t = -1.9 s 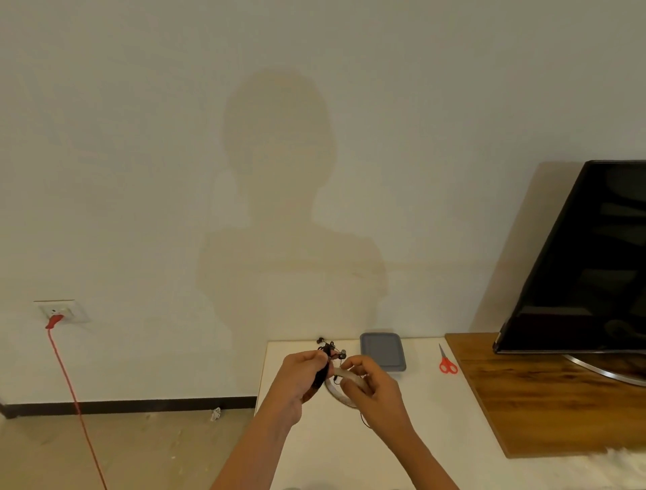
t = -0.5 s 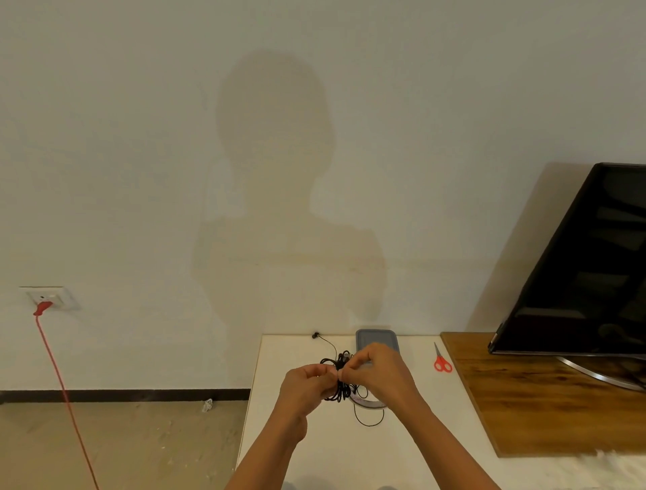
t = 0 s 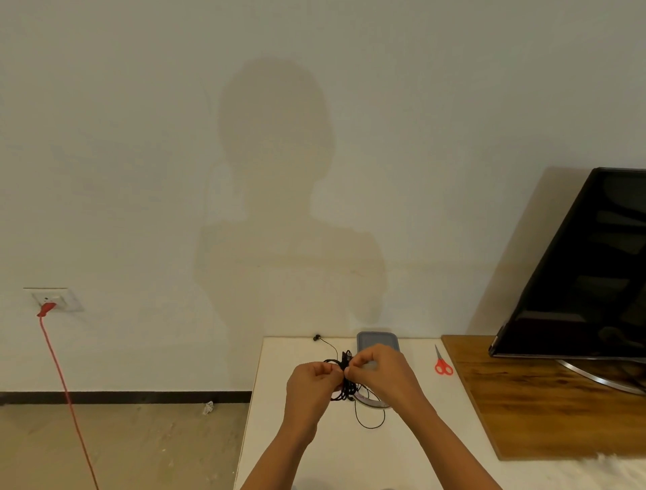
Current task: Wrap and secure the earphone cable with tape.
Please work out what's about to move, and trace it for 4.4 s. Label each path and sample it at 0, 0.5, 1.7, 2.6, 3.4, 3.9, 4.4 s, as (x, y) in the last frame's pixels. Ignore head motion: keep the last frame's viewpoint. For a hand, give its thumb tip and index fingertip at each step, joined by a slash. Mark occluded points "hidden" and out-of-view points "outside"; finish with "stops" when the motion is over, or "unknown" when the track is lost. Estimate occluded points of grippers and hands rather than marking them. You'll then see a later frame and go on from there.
coiled black earphones: (342, 377) (343, 376) (349, 385) (342, 372) (334, 371) (323, 379) (317, 389)
roll of clear tape: (373, 391) (372, 388) (376, 385) (376, 380) (367, 396) (358, 408) (354, 428)
left hand: (338, 374)/(347, 378) (344, 365)/(341, 369) (343, 379)/(351, 385) (334, 365)/(344, 380) (330, 374)/(336, 381) (325, 384)/(328, 390) (319, 393)/(322, 395)
right hand: (344, 369)/(345, 373) (349, 366)/(339, 370) (356, 371)/(346, 369) (364, 369)/(355, 367) (359, 379)/(350, 380) (349, 395)/(346, 391) (341, 433)/(349, 423)

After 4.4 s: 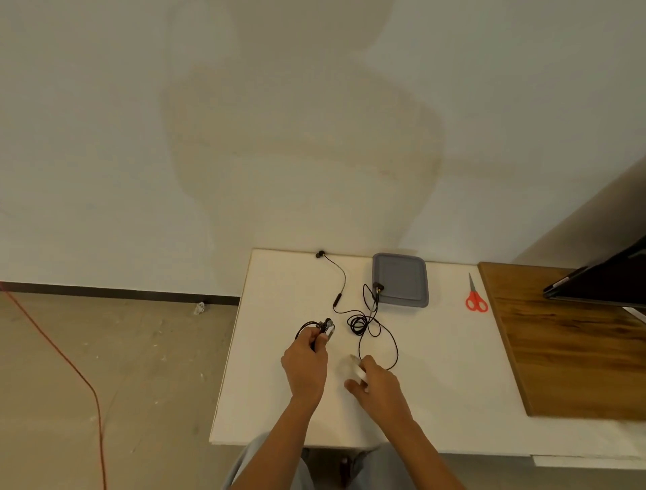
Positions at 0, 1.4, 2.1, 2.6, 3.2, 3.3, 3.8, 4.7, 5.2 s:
coiled black earphones: (317, 328) (321, 337) (316, 343) (323, 341) (309, 347) (308, 349) (300, 353) (296, 339) (328, 342)
red-handled scissors: (474, 297) (466, 305) (426, 360) (414, 388) (335, 409) (330, 407) (326, 384) (331, 400) (339, 412)
left hand: (320, 333)/(323, 336) (328, 343)/(325, 344) (319, 350)/(321, 356) (327, 348)/(332, 359) (314, 356)/(316, 368) (310, 358)/(313, 370) (302, 359)/(306, 372) (299, 338)/(303, 340) (323, 342)/(333, 338)
right hand: (344, 379)/(354, 365) (446, 316)/(455, 316) (428, 370)/(432, 369) (413, 389)/(417, 403) (329, 408)/(331, 415) (323, 401)/(322, 413) (322, 379)/(318, 387) (336, 389)/(335, 388) (335, 348)/(332, 337)

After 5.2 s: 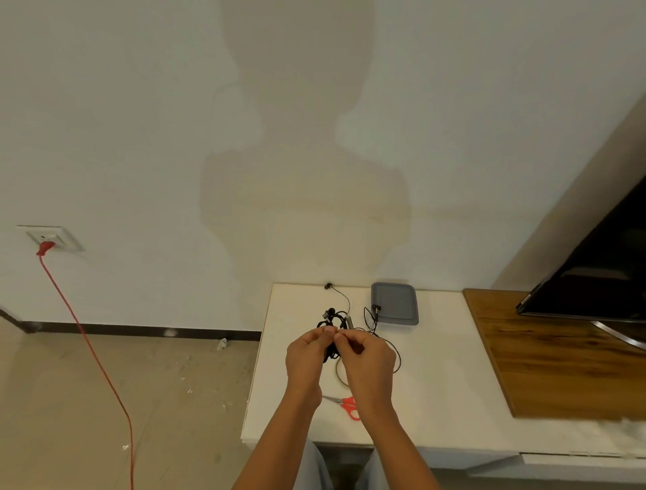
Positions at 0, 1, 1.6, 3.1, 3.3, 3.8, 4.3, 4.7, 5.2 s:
coiled black earphones: (334, 331) (353, 337) (359, 356) (374, 338) (367, 344) (360, 366) (363, 368) (364, 358) (367, 352)
left hand: (331, 334)/(337, 330) (352, 338)/(355, 331) (354, 358)/(360, 345) (365, 345)/(352, 336) (355, 341)/(358, 336) (347, 336)/(347, 319) (364, 362)/(367, 351) (366, 346)/(364, 337) (364, 334)/(373, 331)
right hand: (338, 333)/(337, 327) (351, 342)/(343, 344) (360, 351)/(352, 366) (365, 350)/(373, 347) (362, 355)/(365, 349) (363, 366)/(364, 364) (366, 349)/(366, 356) (369, 330)/(367, 348) (370, 311)/(374, 316)

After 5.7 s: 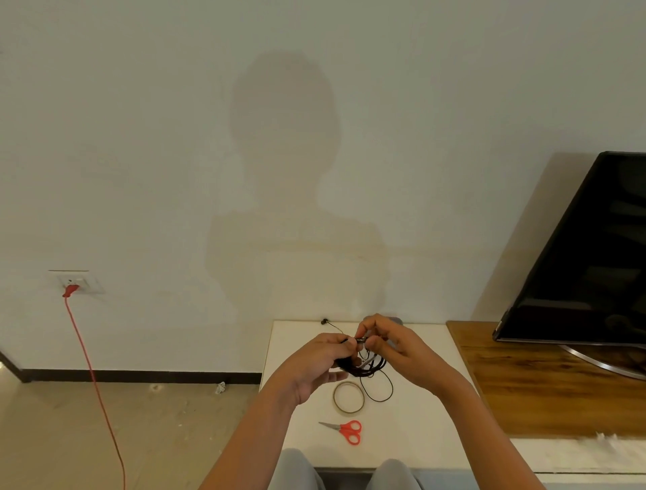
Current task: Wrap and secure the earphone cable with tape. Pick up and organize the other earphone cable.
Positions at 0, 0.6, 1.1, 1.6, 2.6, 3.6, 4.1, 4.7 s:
coiled black earphones: (360, 359) (356, 365) (353, 365) (347, 368) (318, 371) (301, 377) stops
loose black earphones: (368, 381) (368, 381) (368, 381) (368, 381) (368, 381) (330, 314) (326, 284) (389, 295)
left hand: (359, 341)/(366, 350) (352, 350)/(358, 361) (346, 345)/(356, 352) (338, 369)/(339, 356) (313, 357)/(314, 358) (283, 360)/(284, 362) (332, 341)/(332, 323) (339, 282)/(346, 294)
right hand: (364, 338)/(356, 337) (355, 356)/(354, 348) (354, 346)/(360, 356) (343, 355)/(344, 356) (320, 357)/(318, 358) (343, 363)/(346, 356) (352, 329)/(345, 329) (375, 299)/(372, 293)

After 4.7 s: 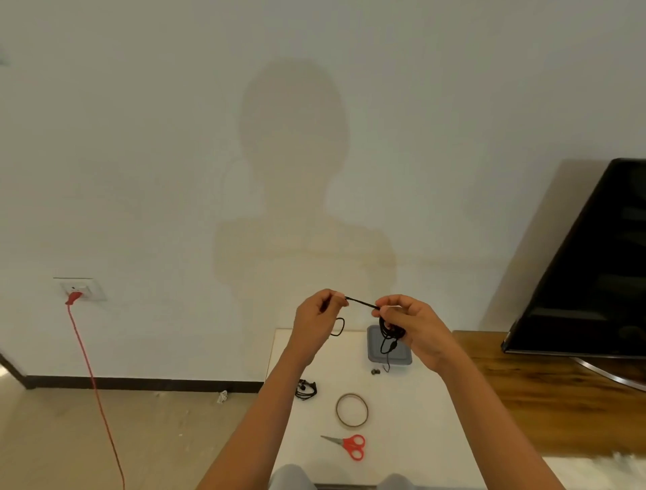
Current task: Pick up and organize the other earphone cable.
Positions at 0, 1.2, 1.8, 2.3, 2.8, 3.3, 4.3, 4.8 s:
loose black earphones: (388, 325) (394, 348) (369, 365) (355, 357) (310, 332) (320, 385) (331, 375) (344, 338)
left hand: (341, 293)/(349, 306) (283, 361)/(285, 361) (354, 299)/(363, 308) (278, 280)/(282, 300) (230, 323)/(208, 354) (322, 302)/(332, 313) (329, 313)/(323, 324) (337, 327)/(338, 351)
right hand: (378, 311)/(375, 305) (434, 281)/(428, 284) (380, 308)/(368, 280) (383, 354)/(367, 363) (481, 306)/(467, 308) (336, 368)/(342, 362) (360, 358)/(357, 360) (376, 310)/(377, 304)

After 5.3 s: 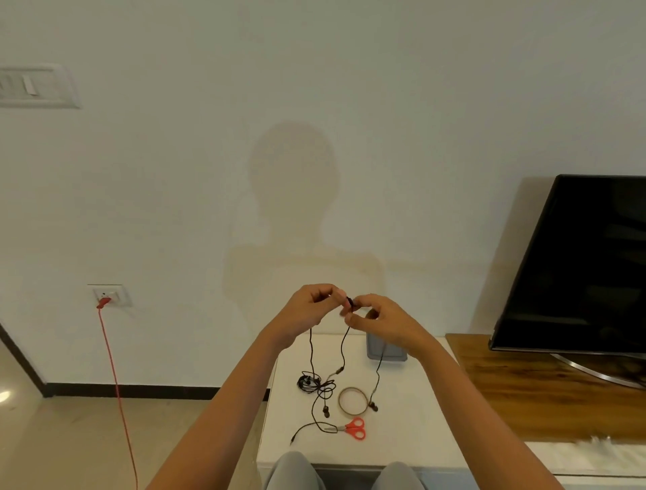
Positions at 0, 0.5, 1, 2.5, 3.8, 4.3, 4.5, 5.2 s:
loose black earphones: (343, 308) (347, 270) (356, 292) (341, 327) (380, 343) (362, 321) (363, 324) (347, 295)
left hand: (344, 290)/(348, 307) (300, 290)/(299, 311) (323, 292)/(318, 315) (341, 300)/(343, 319) (307, 288)/(308, 310) (247, 232)/(258, 238) (258, 235)/(262, 225) (221, 249)/(228, 248)
right hand: (348, 313)/(344, 314) (392, 298)/(387, 297) (397, 283)/(386, 291) (342, 307)/(334, 306) (367, 333)/(361, 318) (363, 326)/(357, 339) (370, 328)/(363, 342) (370, 303)/(367, 324)

